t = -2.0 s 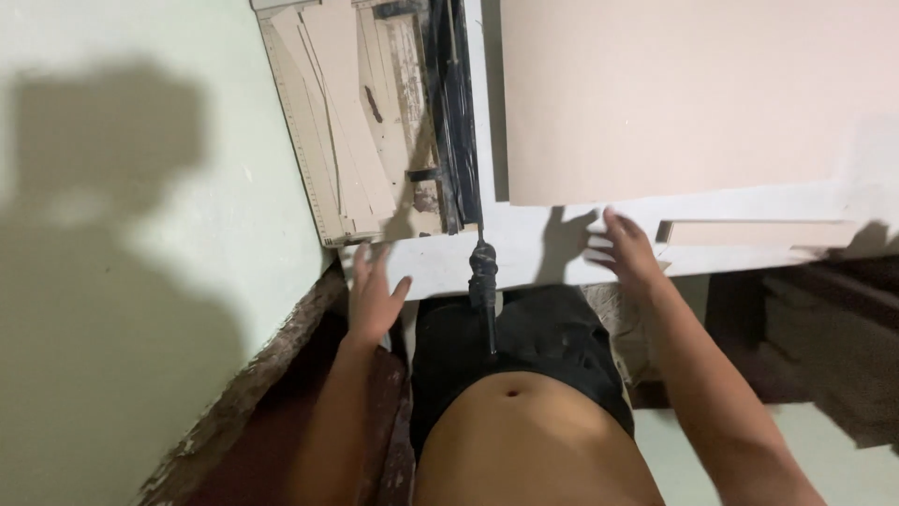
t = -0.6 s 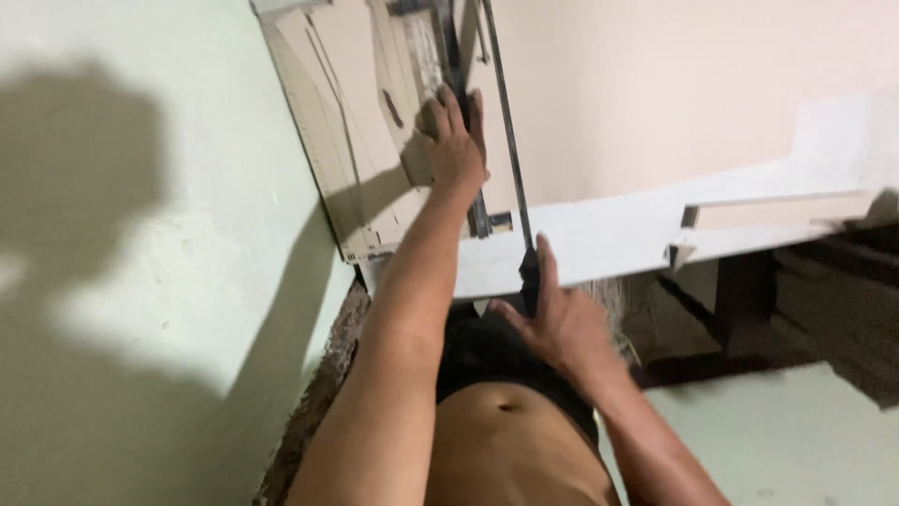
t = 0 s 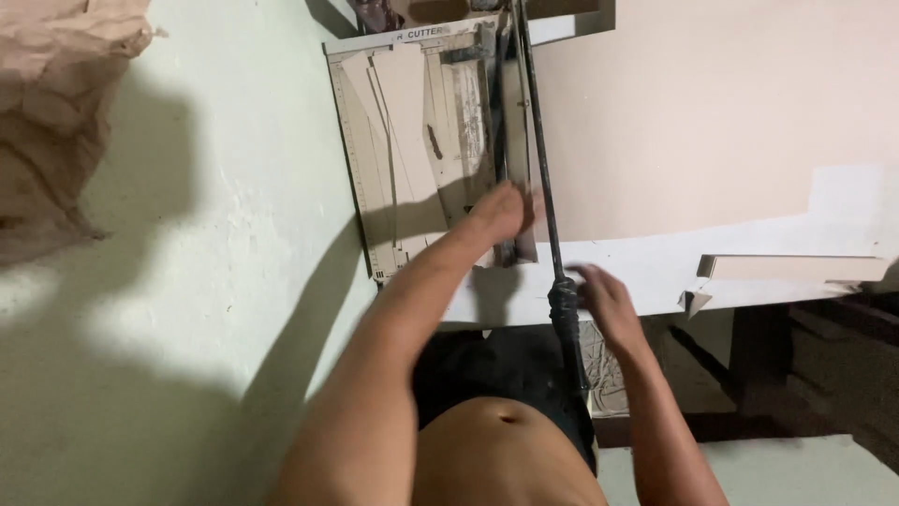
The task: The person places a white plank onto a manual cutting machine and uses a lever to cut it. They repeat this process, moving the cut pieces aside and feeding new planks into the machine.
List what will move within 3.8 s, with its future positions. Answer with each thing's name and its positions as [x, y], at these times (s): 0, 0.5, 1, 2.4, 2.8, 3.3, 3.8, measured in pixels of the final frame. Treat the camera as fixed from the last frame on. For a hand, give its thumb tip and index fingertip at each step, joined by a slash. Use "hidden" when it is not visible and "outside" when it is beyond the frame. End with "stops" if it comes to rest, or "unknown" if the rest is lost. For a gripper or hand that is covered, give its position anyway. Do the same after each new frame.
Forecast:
black cutter lever: [549, 211] [549, 211] [549, 211] [549, 211] [549, 211] [532, 196] [548, 212]
pale beige board sheet: [674, 126] [674, 126] [652, 150] [663, 141] [662, 153] [651, 138] [651, 138]
narrow beige strip: [517, 148] [404, 126] [410, 134] hidden hidden hidden hidden
narrow beige strip: hidden hidden hidden hidden hidden [517, 140] [508, 164]
left hand: [504, 212]/[511, 181] [444, 203]/[451, 190] [496, 192]/[493, 145] [448, 226]/[451, 224] [521, 210]/[514, 146] [510, 208]/[513, 140] [514, 231]/[518, 224]
right hand: [586, 269]/[567, 261] [568, 250]/[565, 247] [585, 243]/[589, 243] [621, 235]/[621, 247] [586, 231]/[577, 243] [532, 305]/[549, 265] [606, 259]/[601, 261]

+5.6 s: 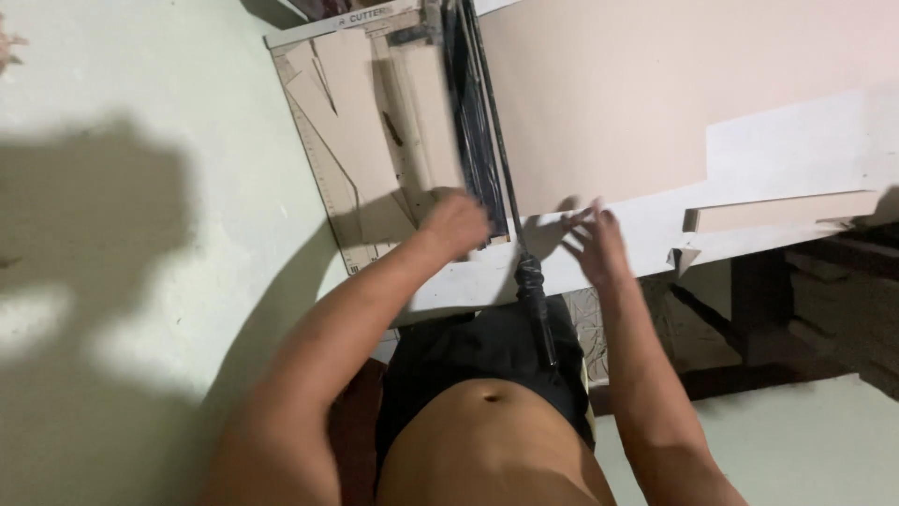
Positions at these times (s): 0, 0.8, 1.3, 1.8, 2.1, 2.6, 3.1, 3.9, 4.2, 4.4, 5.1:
pale beige board sheet: [597, 98] [576, 111] [587, 104] [587, 104] [582, 106] [563, 110] [577, 113] [569, 116] [553, 114] [549, 105] [559, 105]
narrow beige strip: [433, 134] [355, 123] hidden hidden hidden hidden hidden hidden hidden hidden hidden
narrow beige strip: hidden hidden [476, 123] [481, 127] [389, 142] hidden hidden hidden hidden hidden hidden
narrow beige strip: hidden hidden hidden hidden hidden hidden [480, 126] [361, 117] hidden hidden hidden
left hand: [467, 218]/[462, 226] [478, 196]/[469, 114] [479, 186]/[468, 119] [466, 167]/[466, 164] [425, 221]/[428, 222] [486, 191]/[471, 129] [478, 190]/[471, 114] [426, 211]/[434, 202] [487, 187]/[475, 119] [475, 191]/[468, 117] [465, 187]/[472, 118]
right hand: [594, 203]/[605, 210] [540, 218]/[547, 228] [507, 280]/[525, 249] [555, 256]/[554, 247] [585, 193]/[588, 210] [548, 204]/[544, 222] [507, 274]/[524, 243] [587, 205]/[595, 229] [560, 199]/[557, 204] [546, 193]/[542, 222] [505, 270]/[520, 250]

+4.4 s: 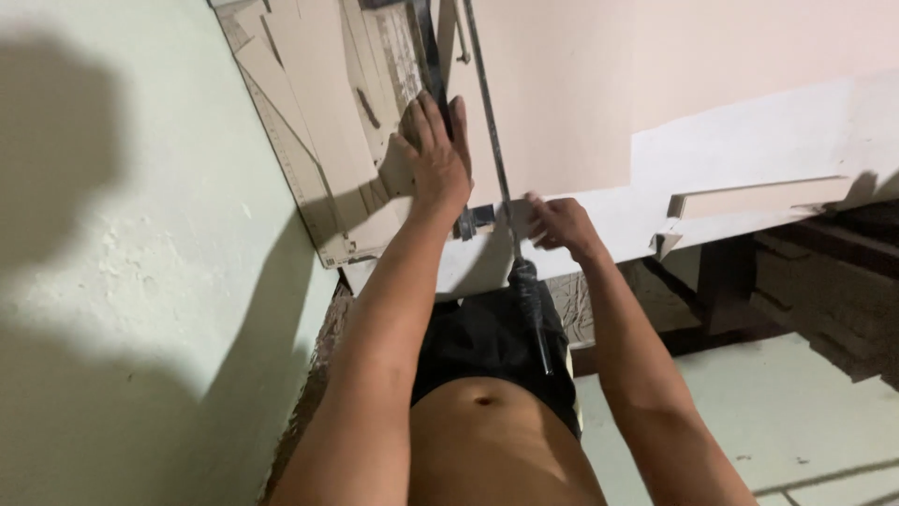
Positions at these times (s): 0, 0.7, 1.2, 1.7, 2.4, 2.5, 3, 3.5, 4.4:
black cutter lever: [504, 190] [488, 162] [503, 181] [503, 181] [500, 174] [500, 175] [490, 161] [493, 180] [500, 186]
pale beige board sheet: [545, 91] [555, 91] [556, 80] [524, 122] [531, 102] [532, 111] [537, 109] [537, 109] [510, 115]
narrow beige strip: hidden [463, 98] [452, 120] hidden hidden hidden hidden hidden hidden
left hand: [461, 183]/[454, 102] [451, 178]/[459, 102] [462, 217]/[460, 224] [442, 181]/[441, 142] [450, 182]/[455, 105] [447, 182]/[456, 101] [461, 187]/[455, 103] [463, 182]/[462, 121] [481, 188]/[465, 120]
right hand: [539, 188]/[531, 216] [491, 265]/[508, 244] [581, 188]/[630, 148] [601, 199]/[614, 166] [495, 310]/[521, 257] [500, 303]/[519, 257] [492, 275]/[509, 239] [493, 295]/[516, 250] [578, 182]/[577, 155]

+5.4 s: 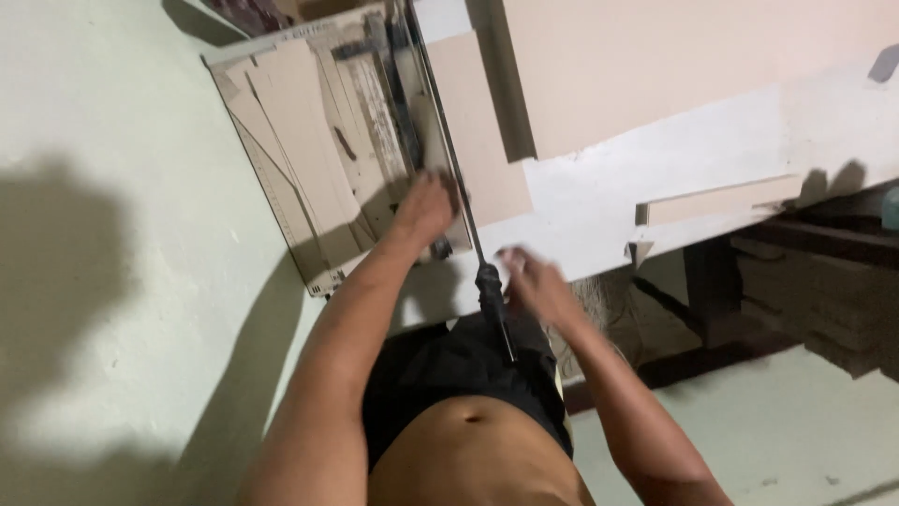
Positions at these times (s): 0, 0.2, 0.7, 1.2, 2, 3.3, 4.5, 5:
pale beige board sheet: [480, 129] [470, 123] [476, 133] [474, 122] [452, 135] [468, 122] [448, 136] [462, 133]
narrow beige strip: [435, 148] [397, 169] [310, 147] [307, 144] hidden hidden hidden hidden
left hand: [451, 200]/[435, 195] [441, 244]/[439, 248] [351, 226]/[359, 224] [366, 223]/[377, 211] [441, 202]/[425, 137] [408, 234]/[403, 233] [451, 203]/[423, 132] [442, 211]/[429, 142]
right hand: [498, 260]/[500, 249] [490, 205]/[537, 177] [507, 202]/[525, 168] [502, 176]/[500, 177] [497, 180]/[506, 155] [481, 213]/[509, 174] [493, 191]/[492, 170] [482, 287]/[490, 256]

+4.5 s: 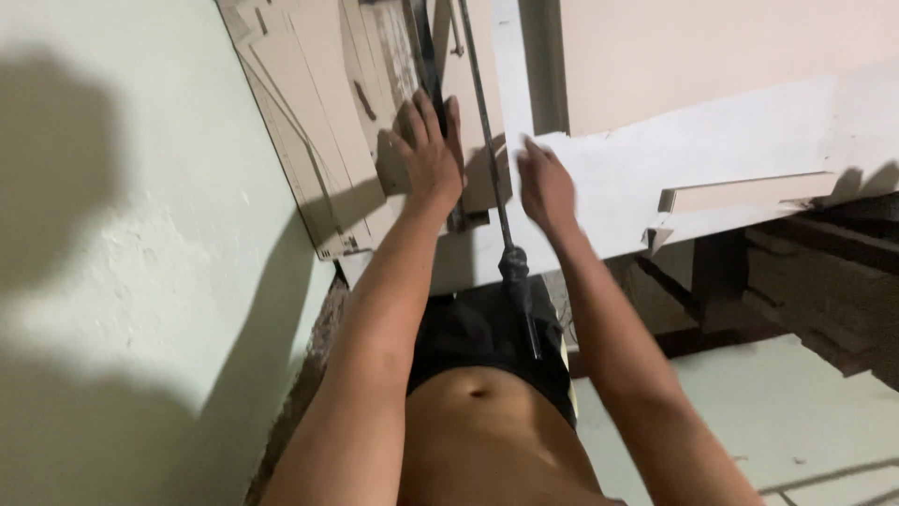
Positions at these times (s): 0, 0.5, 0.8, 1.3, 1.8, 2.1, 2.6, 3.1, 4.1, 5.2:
black cutter lever: [496, 176] [482, 158] [498, 176] [496, 178] [496, 178] [496, 178] [483, 153] [503, 183] [496, 171] [496, 171]
pale beige board sheet: [475, 105] [491, 103] [491, 103] [482, 81] [463, 109] [464, 102] [460, 99] [470, 103] [432, 162] [312, 47]
stack of beige strips: [312, 112] [312, 112] [312, 112] [312, 112] [312, 112] [312, 112] [312, 112] [312, 112] [312, 112] [301, 94]
narrow beige strip: hidden [457, 106] [462, 105] [327, 90] hidden hidden hidden hidden hidden hidden
left hand: [471, 177]/[448, 98] [461, 186]/[453, 110] [477, 174]/[475, 162] [411, 177]/[407, 158] [448, 167]/[453, 136] [465, 181]/[452, 107] [459, 182]/[452, 109] [467, 188]/[482, 154] [397, 177]/[396, 168] [340, 78]/[266, 78]
right hand: [518, 170]/[518, 145] [495, 268]/[506, 236] [514, 262]/[522, 235] [496, 154]/[513, 138] [494, 142]/[485, 134] [487, 148]/[478, 146] [484, 271]/[502, 241] [535, 295]/[543, 237] [593, 241]/[596, 212] [510, 209]/[561, 146]

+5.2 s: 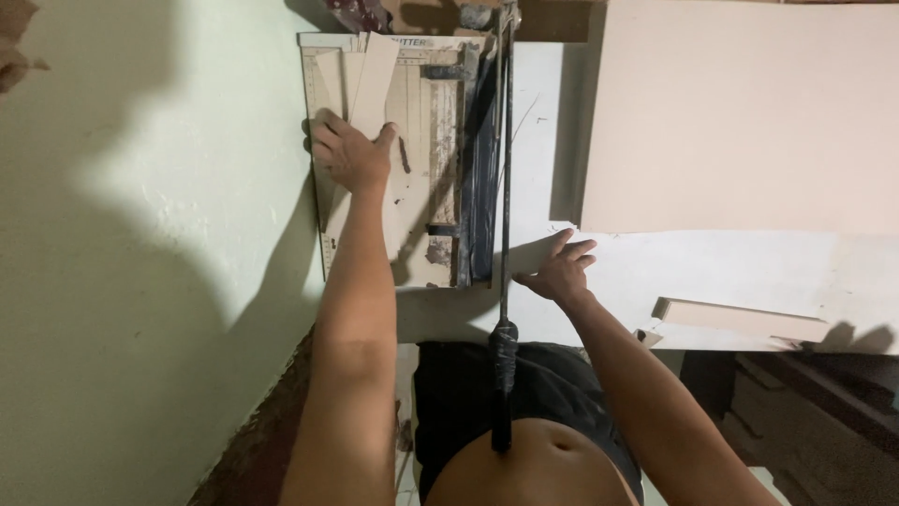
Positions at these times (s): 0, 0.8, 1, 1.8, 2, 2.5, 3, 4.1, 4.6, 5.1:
black cutter lever: [506, 232] [506, 232] [506, 232] [506, 232] [506, 232] [506, 232] [506, 232] [506, 232] [499, 252] [504, 263]
pale beige board sheet: [744, 119] [744, 119] [744, 119] [744, 119] [744, 119] [859, 255] [757, 267] [659, 229] [669, 226] [681, 237]
stack of beige strips: [348, 134] [342, 148] [341, 152] stops
left hand: [386, 128]/[322, 114] [381, 226]/[337, 201] [390, 228]/[337, 199] [393, 258]/[351, 214] [421, 270]/[387, 218] [566, 244]/[558, 190] [440, 271]/[426, 240] [471, 244]/[478, 171] [470, 243]/[480, 176] [482, 197]/[464, 175]
right hand: [509, 278]/[570, 233] [530, 276]/[570, 233] [528, 275]/[565, 234] [567, 251]/[567, 239] [641, 230]/[642, 232] [690, 215]/[680, 222] [592, 292]/[594, 294] [527, 267]/[518, 284] [478, 366]/[504, 316] [497, 360]/[529, 318]

